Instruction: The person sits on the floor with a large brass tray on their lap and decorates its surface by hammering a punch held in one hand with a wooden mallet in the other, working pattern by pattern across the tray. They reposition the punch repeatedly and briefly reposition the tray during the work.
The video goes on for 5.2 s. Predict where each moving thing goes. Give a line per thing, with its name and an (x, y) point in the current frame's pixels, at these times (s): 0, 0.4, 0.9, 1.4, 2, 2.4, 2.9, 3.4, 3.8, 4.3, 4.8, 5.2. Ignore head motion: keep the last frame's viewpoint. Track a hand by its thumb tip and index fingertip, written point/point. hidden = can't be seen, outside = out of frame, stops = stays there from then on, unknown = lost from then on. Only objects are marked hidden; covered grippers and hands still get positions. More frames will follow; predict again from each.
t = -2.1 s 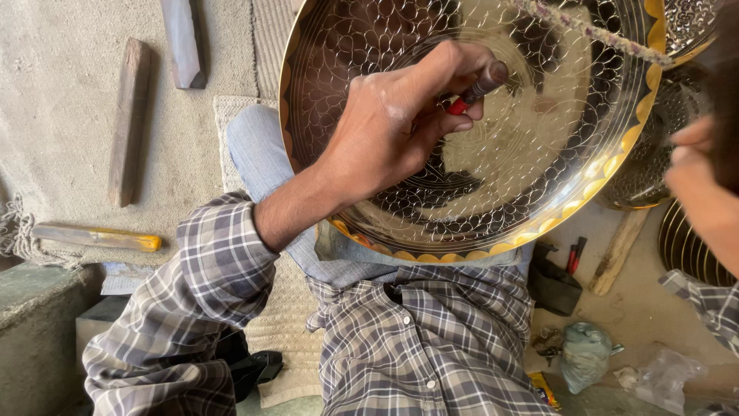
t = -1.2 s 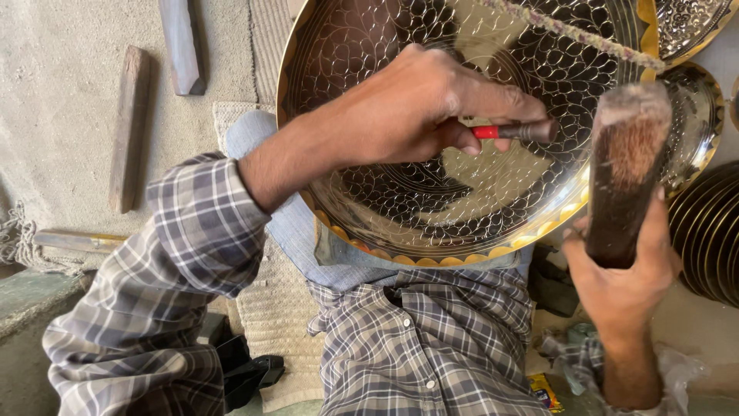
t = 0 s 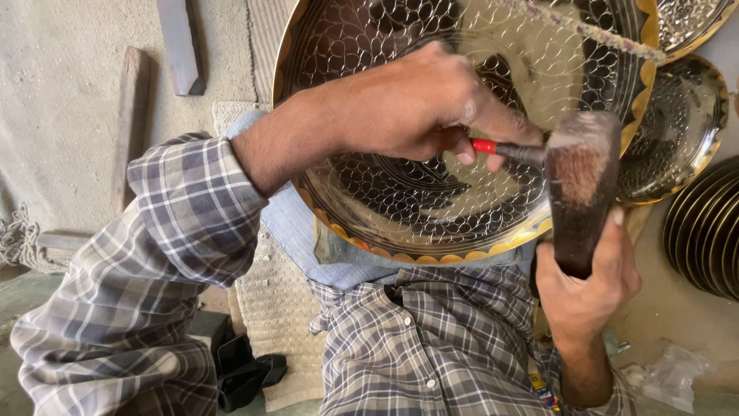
metal punch with red band: (497, 148) (497, 108) (435, 88) (471, 96) (494, 123) (498, 150) (489, 124) (449, 91) (441, 88) (501, 134) (502, 153) (493, 168)
dark wooden mallet: (581, 191) (617, 190) (650, 126) (676, 76) (641, 163) (674, 242) (668, 171) (691, 78) (611, 82) (672, 176) (629, 205) (646, 250)
left hand: (478, 155)/(546, 138) (488, 117)/(529, 98) (448, 102)/(435, 49) (470, 112)/(488, 62) (473, 132)/(528, 110) (474, 160)/(549, 149) (479, 125)/(531, 103) (457, 100)/(464, 49) (460, 96)/(457, 42) (480, 141)/(544, 114) (483, 166)/(521, 153) (478, 186)/(537, 179)
right hand: (558, 236)/(654, 216) (570, 232)/(647, 214) (663, 162)/(693, 106) (697, 131)/(702, 111) (592, 218)/(666, 190) (585, 254)/(705, 251) (593, 213)/(666, 173) (644, 141)/(655, 86) (648, 152)/(690, 80) (612, 225)/(701, 203) (566, 240)/(647, 210) (563, 257)/(661, 251)

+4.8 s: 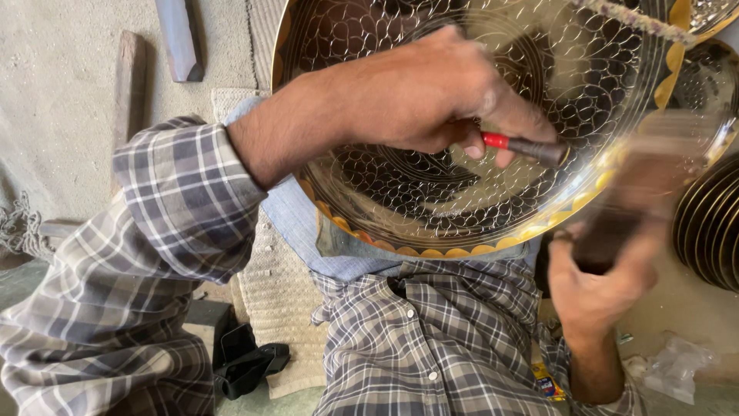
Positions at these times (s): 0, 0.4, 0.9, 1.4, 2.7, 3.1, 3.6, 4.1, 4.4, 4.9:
metal punch with red band: (508, 142) (499, 158) (512, 138) (514, 142) (447, 81) (477, 95) (480, 99) (515, 139) (509, 163) (484, 88)
dark wooden mallet: (637, 196) (653, 242) (631, 201) (662, 210) hidden (662, 62) (639, 107) (614, 158) (655, 227) (652, 160)
left hand: (488, 156)/(529, 143) (484, 177)/(544, 170) (493, 143)/(559, 121) (490, 147)/(554, 127) (465, 95)/(442, 40) (487, 99)/(493, 54) (483, 112)/(499, 55) (499, 140)/(570, 119) (484, 180)/(557, 164) (484, 110)/(518, 50)
right hand: (571, 231)/(655, 202) (567, 248)/(668, 243) (567, 246)/(660, 234) (585, 233)/(675, 211) (684, 151)/(689, 130) (674, 147)/(686, 119) (679, 182)/(705, 149) (597, 218)/(692, 183) (567, 232)/(672, 217) (629, 214)/(698, 195)

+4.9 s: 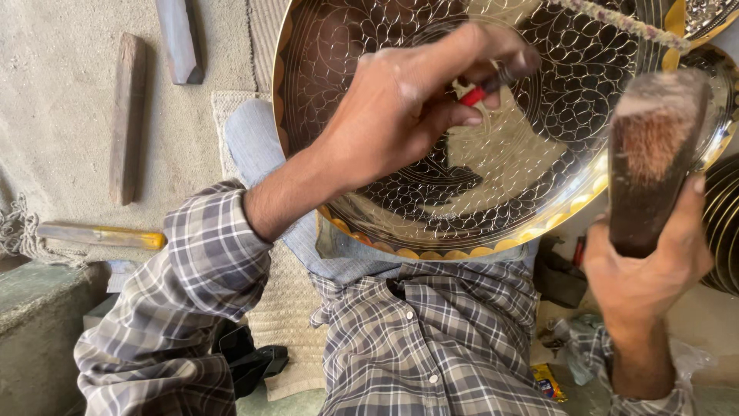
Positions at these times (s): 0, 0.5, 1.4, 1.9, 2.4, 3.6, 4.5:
metal punch with red band: (483, 90) (486, 98) (452, 91) (484, 98) (500, 130) (500, 112) (466, 87)
dark wooden mallet: (649, 162) (625, 111) (593, 68) (721, 135) (619, 179) (620, 206) (637, 81)
left hand: (483, 112)/(516, 52) (477, 111)/(512, 71) (464, 97)/(459, 54) (485, 120)/(513, 64) (484, 139)/(550, 115) (489, 125)/(542, 95) (462, 96)/(489, 48)
right hand: (626, 215)/(694, 196) (659, 185)/(677, 165) (671, 133)/(659, 58) (659, 183)/(678, 178) (578, 233)/(679, 201) (577, 235)/(660, 224) (651, 170)/(662, 125)

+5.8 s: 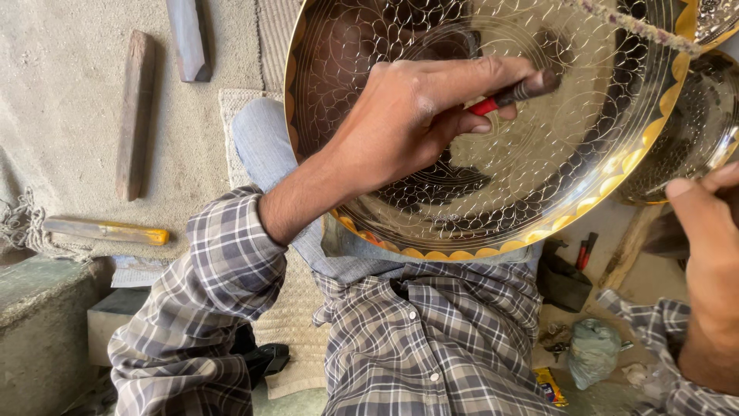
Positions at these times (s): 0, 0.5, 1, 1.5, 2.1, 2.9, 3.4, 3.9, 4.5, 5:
large engraved brass tray: (490, 75) (490, 75) (490, 75) (490, 75) (490, 75) (456, 59) (457, 67) stops
metal punch with red band: (494, 102) (510, 152) (511, 128) (467, 89) outside (306, 44) (299, 140) (425, 96) (443, 97) (447, 101)
dark wooden mallet: hidden (610, 191) (664, 155) (635, 80) (578, 232) (543, 239) (543, 239) (538, 241) (698, 220) outside
left hand: (491, 123)/(525, 77) (479, 153)/(520, 149) (494, 139)/(556, 111) (470, 97)/(493, 55) outside (307, 36)/(312, 52) (308, 132)/(300, 129) (430, 121)/(427, 77) (458, 112)/(448, 63) (460, 115)/(446, 65)
right hand: (684, 203)/(688, 204) (584, 234)/(680, 205) (621, 211)/(712, 172) (661, 147)/(692, 99) (553, 242)/(564, 224) (611, 6)/outside (610, 56)/outside (550, 247)/(547, 212) (646, 254)/(705, 175) (648, 174)/(676, 158)

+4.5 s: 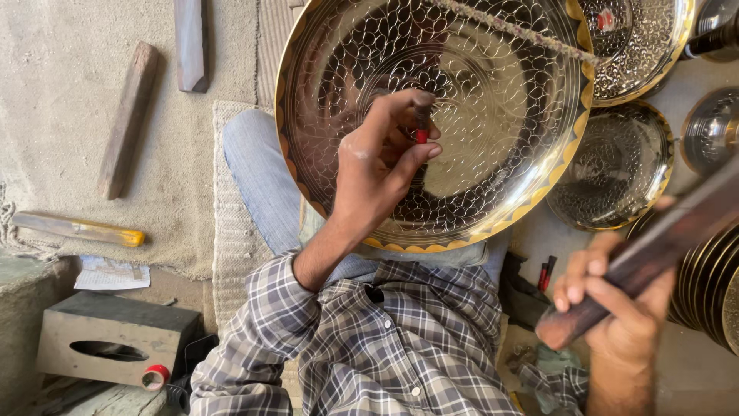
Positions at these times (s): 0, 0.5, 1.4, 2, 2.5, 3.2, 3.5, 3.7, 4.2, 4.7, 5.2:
metal punch with red band: (421, 129) (425, 134) (452, 143) (463, 155) (477, 182) (468, 200) (468, 169) (437, 130) (454, 149) (414, 142) (397, 150)
dark wooden mallet: (647, 254) (677, 168) (583, 114) (564, 171) (591, 218) (533, 229) (573, 222) (597, 196) (672, 178) (594, 91) (494, 96)
left hand: (435, 145)/(427, 100) (437, 148)/(425, 102) (449, 153)/(463, 117) (456, 166)/(485, 133) (463, 186)/(512, 176) (451, 204)/(503, 201) (459, 173)/(490, 159) (440, 149)/(453, 104) (446, 154)/(469, 128) (420, 150)/(414, 115) (415, 153)/(389, 137)
right hand: (604, 284)/(651, 214) (602, 210)/(625, 197) (600, 196)/(617, 110) (580, 229)/(617, 182) (539, 257)/(577, 225) (529, 257)/(578, 238) (529, 252)/(595, 226) (543, 239)/(621, 209) (593, 212)/(632, 178) (596, 172)/(624, 82) (608, 147)/(536, 91)

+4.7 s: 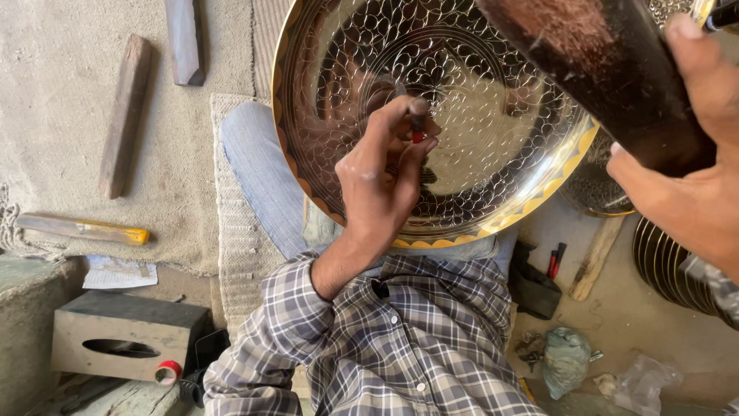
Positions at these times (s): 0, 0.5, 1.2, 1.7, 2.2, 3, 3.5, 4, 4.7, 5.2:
metal punch with red band: (418, 129) (400, 138) (449, 136) (416, 145) (414, 139) (440, 138) (415, 132) (417, 146) (419, 142) (427, 141)
dark wooden mallet: (606, 69) (500, 78) (689, 88) (519, 114) (534, 79) (550, 104) (575, 103) (531, 115) (566, 65) (560, 94)
left hand: (424, 137)/(417, 101) (419, 140)/(392, 124) (443, 146)/(462, 112) (424, 144)/(408, 119) (428, 141)/(402, 120) (447, 144)/(446, 110) (435, 140)/(424, 111) (429, 145)/(410, 121) (431, 147)/(414, 121) (437, 150)/(425, 123)
right hand: (607, 155)/(639, 59) (620, 129)/(545, 71) (613, 160)/(632, 124) (614, 146)/(557, 73) (616, 134)/(557, 61) (628, 164)/(602, 69) (621, 178)/(616, 89) (634, 147)/(574, 92) (669, 138)/(618, 50) (663, 145)/(595, 84)

